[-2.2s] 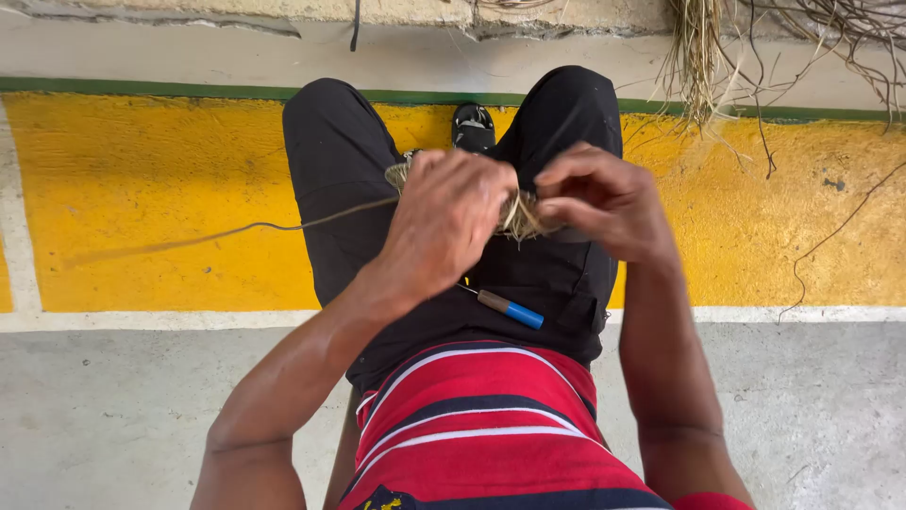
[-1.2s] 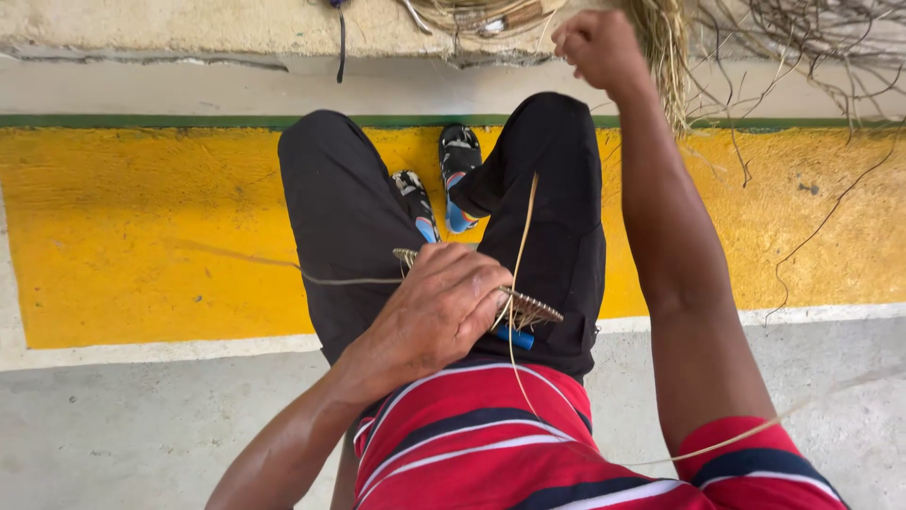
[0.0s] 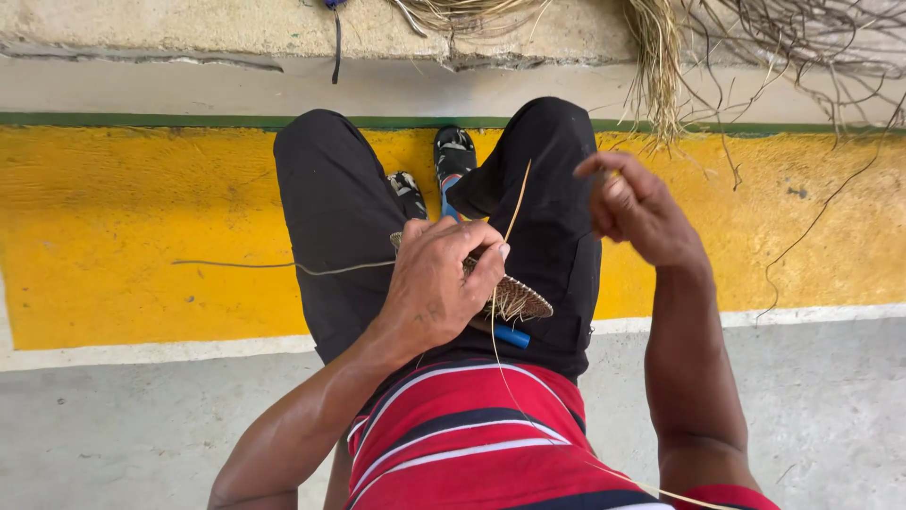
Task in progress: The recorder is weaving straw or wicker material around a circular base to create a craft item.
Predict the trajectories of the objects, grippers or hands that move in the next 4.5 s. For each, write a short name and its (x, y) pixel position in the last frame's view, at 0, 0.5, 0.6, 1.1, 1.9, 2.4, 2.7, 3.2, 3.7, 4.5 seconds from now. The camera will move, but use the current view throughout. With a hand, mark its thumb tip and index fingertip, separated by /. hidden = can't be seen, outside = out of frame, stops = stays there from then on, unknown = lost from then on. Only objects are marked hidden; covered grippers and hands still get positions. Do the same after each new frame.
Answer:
round woven straw base: (481, 280) (496, 286) (500, 288) (506, 290) (468, 286) (472, 285) (464, 295) (473, 299) (480, 296) (506, 275)
small wooden-handled knife: (612, 181) (528, 232) (532, 233) (533, 233) hidden hidden hidden hidden hidden hidden
long pale straw strand: (495, 347) (498, 356) (500, 358) (502, 354) (462, 358) (491, 352) (528, 349) (558, 380) (559, 383) (527, 325)
left hand: (506, 253)/(499, 259) (513, 261)/(508, 262) (516, 264)/(511, 265) (518, 265)/(509, 267) (481, 265)/(474, 268) (492, 249)/(486, 248) (445, 324)/(430, 279) (453, 353)/(479, 325) (497, 331)/(482, 325) (501, 271)/(509, 250)
right hand: (614, 183)/(589, 164) (529, 243)/(524, 230) (530, 245)/(532, 229) (533, 248)/(525, 225) (523, 26)/(530, 17) (496, 295)/(503, 261) (512, 299)/(514, 283) (522, 335)/(517, 320) (516, 326)/(516, 312) (519, 224)/(510, 216)

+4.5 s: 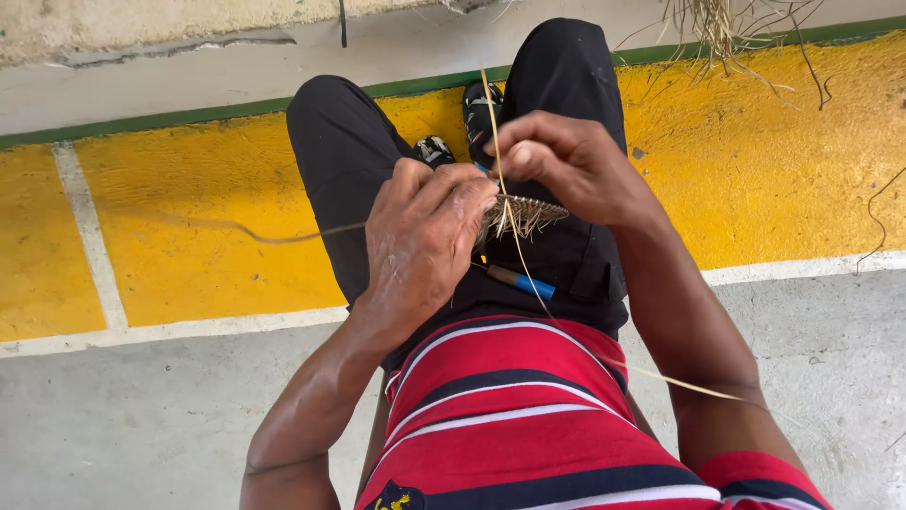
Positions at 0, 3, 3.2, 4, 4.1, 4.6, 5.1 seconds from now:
round woven straw base: (495, 213) (498, 176) (490, 188) (474, 191) (476, 194) (479, 202) (486, 200)
long pale straw strand: (521, 262) (535, 62) (530, 81) (488, 84) (495, 85) (497, 91) (495, 96)
left hand: (491, 209)/(494, 185) (500, 142)/(502, 138) (493, 147)/(496, 143) (484, 139)/(474, 138) (490, 147)/(479, 143) (492, 154)/(486, 151) (488, 157)/(494, 155)

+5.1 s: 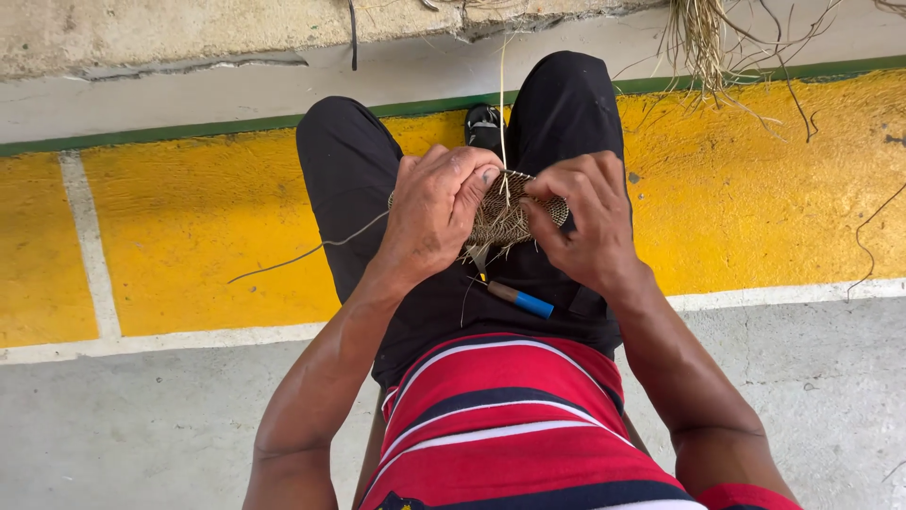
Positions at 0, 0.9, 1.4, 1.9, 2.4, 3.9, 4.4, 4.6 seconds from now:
round woven straw base: (491, 213) (491, 201) (484, 190) (480, 190) (472, 204) stops
long pale straw strand: (503, 113) (509, 111) (584, 77) (554, 59) (522, 95) (507, 92) (515, 94) (595, 104)
left hand: (495, 171)/(499, 169) (505, 153)/(493, 153) (509, 148)/(509, 128) (503, 136)/(485, 106) (482, 128)/(503, 111) (494, 163)/(493, 126) (496, 169)/(497, 133) (497, 172)/(496, 135)
right hand: (531, 202)/(538, 199) (548, 98)/(535, 121) outside outside (537, 137)/(537, 118) (506, 160)/(514, 164) (502, 160)/(513, 160) (502, 162)/(502, 157)

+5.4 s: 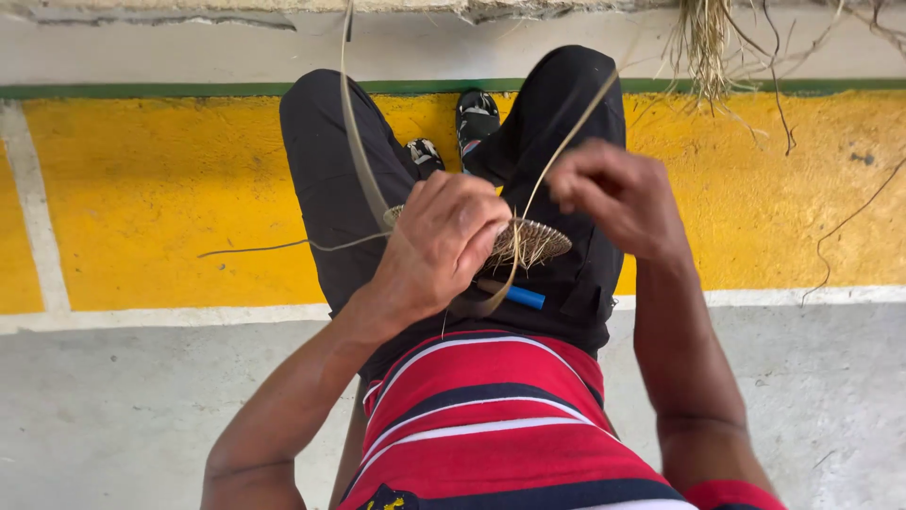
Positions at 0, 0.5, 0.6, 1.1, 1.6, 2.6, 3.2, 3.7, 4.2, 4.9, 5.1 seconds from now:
round woven straw base: (495, 238) (502, 245) (506, 242) (521, 231) (506, 216) (507, 224) (497, 227) (500, 235) (510, 236) (511, 243) (516, 247)
long pale straw strand: (559, 149) (536, 175) (520, 161) (546, 112) (557, 123) (527, 126) (547, 107) (545, 155) (535, 142) (518, 129) (512, 124)
left hand: (503, 228)/(503, 214) (509, 258)/(522, 241) (517, 240)/(523, 225) (524, 227)/(554, 211) (510, 168)/(527, 148) (513, 192)/(521, 176) (513, 192)/(513, 177) (511, 208)/(512, 186) (514, 219)/(517, 188) (506, 231)/(524, 191) (512, 235)/(528, 199)
right hand: (552, 206)/(550, 201) (607, 69)/(573, 84) (610, 23)/(599, 35) (571, 34)/(577, 59) (517, 205)/(539, 183) (538, 197)/(549, 169) (537, 191)/(544, 183) (547, 205)/(552, 203) (543, 110)/(563, 146) unknown

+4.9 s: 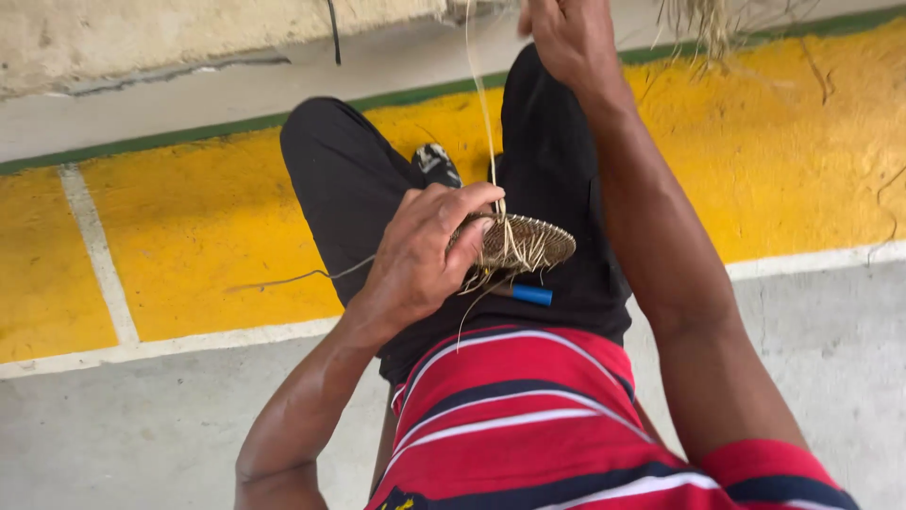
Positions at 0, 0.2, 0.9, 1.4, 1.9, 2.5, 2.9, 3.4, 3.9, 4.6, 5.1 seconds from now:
round woven straw base: (493, 241) (498, 244) (503, 250) (489, 254) (459, 272) (465, 266) (470, 267) (467, 267) stops
long pale straw strand: (491, 125) (483, 122) (431, 112) (419, 173) (402, 204) (405, 205) (395, 207) (393, 220) (411, 209) (413, 204) (410, 212)
left hand: (487, 230)/(495, 188) (493, 233)/(502, 195) (493, 242)/(507, 220) (489, 257)/(488, 202) (431, 317)/(427, 294) (436, 299)/(436, 286) (458, 302)/(455, 285) (455, 301)/(453, 286) (460, 313)/(448, 290) (479, 308)/(482, 283) (477, 304)/(464, 293)

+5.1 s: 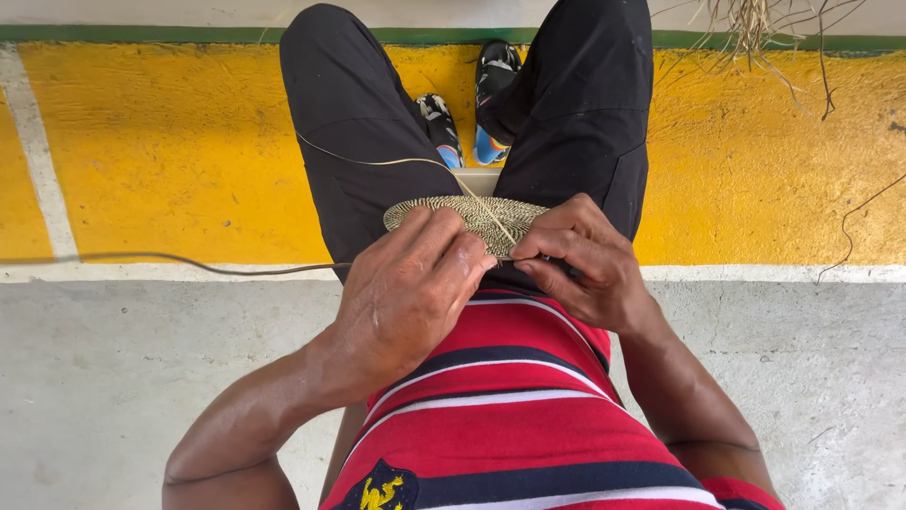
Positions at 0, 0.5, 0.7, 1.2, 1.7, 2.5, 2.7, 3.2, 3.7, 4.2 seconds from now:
round woven straw base: (474, 225) (478, 223) (474, 214) (506, 200) (507, 181) (504, 160) (502, 161) (495, 165) stops
long pale straw strand: (425, 160) (429, 164) (430, 147) (502, 99) (547, 51) (652, 7) (606, 22) (560, 111) (561, 12) (627, 38)
left hand: (488, 271)/(476, 257) (480, 257)/(496, 236) (486, 247)/(505, 224) (512, 176)/(516, 157) (521, 141)/(528, 132) (519, 87)/(545, 83) (525, 82)/(540, 84) (548, 76)/(523, 112) (536, 86)/(523, 104) (530, 107)/(526, 108)
right hand: (519, 269)/(521, 251) (523, 253)/(537, 225) (533, 241)/(541, 227) (527, 117)/(511, 130) (553, 12)/(583, 55) outside outside (620, 133)/(598, 135) (621, 149)/(637, 143) (557, 126)/(567, 126)

